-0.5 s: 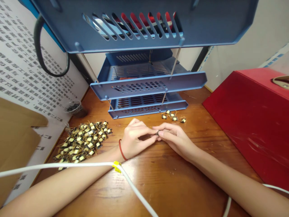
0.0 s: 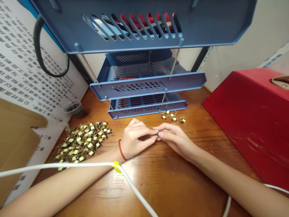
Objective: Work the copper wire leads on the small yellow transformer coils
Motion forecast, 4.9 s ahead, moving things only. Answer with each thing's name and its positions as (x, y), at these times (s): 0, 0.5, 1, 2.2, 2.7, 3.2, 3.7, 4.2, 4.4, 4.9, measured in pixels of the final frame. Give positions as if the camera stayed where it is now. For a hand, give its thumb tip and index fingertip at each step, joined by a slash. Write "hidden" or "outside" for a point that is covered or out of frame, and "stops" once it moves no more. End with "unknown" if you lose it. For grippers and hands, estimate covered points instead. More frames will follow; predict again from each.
small yellow transformer coil with copper leads: (158, 134) (158, 134) (157, 135) (155, 128) (156, 134) stops
left hand: (158, 136)/(158, 134) (158, 136)/(158, 134) (158, 136)/(157, 135) (156, 133)/(154, 133) (157, 136)/(155, 138) stops
right hand: (158, 134)/(154, 130) (158, 134)/(154, 130) (157, 134)/(154, 130) (159, 136)/(155, 127) (159, 136)/(155, 134) (160, 135)/(155, 136) stops

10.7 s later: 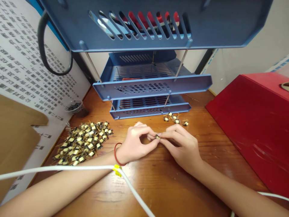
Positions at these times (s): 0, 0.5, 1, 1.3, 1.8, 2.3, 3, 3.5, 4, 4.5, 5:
small yellow transformer coil with copper leads: (158, 137) (158, 137) (158, 134) (160, 132) (163, 133) (167, 130) (160, 128) (161, 129) (162, 132) (163, 132) (161, 130)
left hand: (159, 139)/(156, 142) (158, 139)/(155, 142) (159, 137)/(156, 138) (161, 136)/(160, 132) (167, 140)/(163, 133) (168, 129)/(168, 131) (160, 127)/(163, 130) (161, 127)/(161, 134) (163, 130)/(161, 137) (163, 131)/(163, 137) (162, 129)/(160, 136)
right hand: (162, 137)/(159, 139) (162, 137)/(160, 139) (162, 136)/(160, 134) (162, 136)/(158, 129) (164, 137)/(164, 132) (168, 134)/(169, 127) (169, 135)/(163, 127) (169, 136)/(161, 127) (171, 131)/(163, 132) (169, 128)/(165, 132) (170, 133)/(163, 130)

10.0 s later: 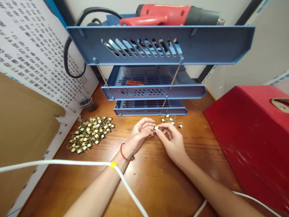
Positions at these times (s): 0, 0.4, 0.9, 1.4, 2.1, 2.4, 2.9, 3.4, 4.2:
left hand: (153, 129)/(155, 124) (155, 127)/(155, 126) (155, 126)/(155, 127) (155, 127)/(154, 129) stops
right hand: (157, 130)/(156, 128) (156, 130)/(155, 129) (155, 131)/(156, 132) stops

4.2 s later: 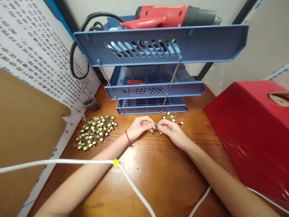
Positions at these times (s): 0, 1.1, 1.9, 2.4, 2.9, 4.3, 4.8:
left hand: (157, 125)/(154, 126) (155, 122)/(153, 123) (156, 123)/(153, 124) (156, 124)/(154, 125) (155, 121)/(156, 116) (157, 123)/(155, 118) (157, 123)/(156, 119)
right hand: (157, 126)/(158, 129) (156, 127)/(158, 128) (155, 125)/(157, 128) (155, 126)/(157, 129) (158, 122)/(161, 125) (158, 123)/(160, 122) (157, 125)/(158, 124)

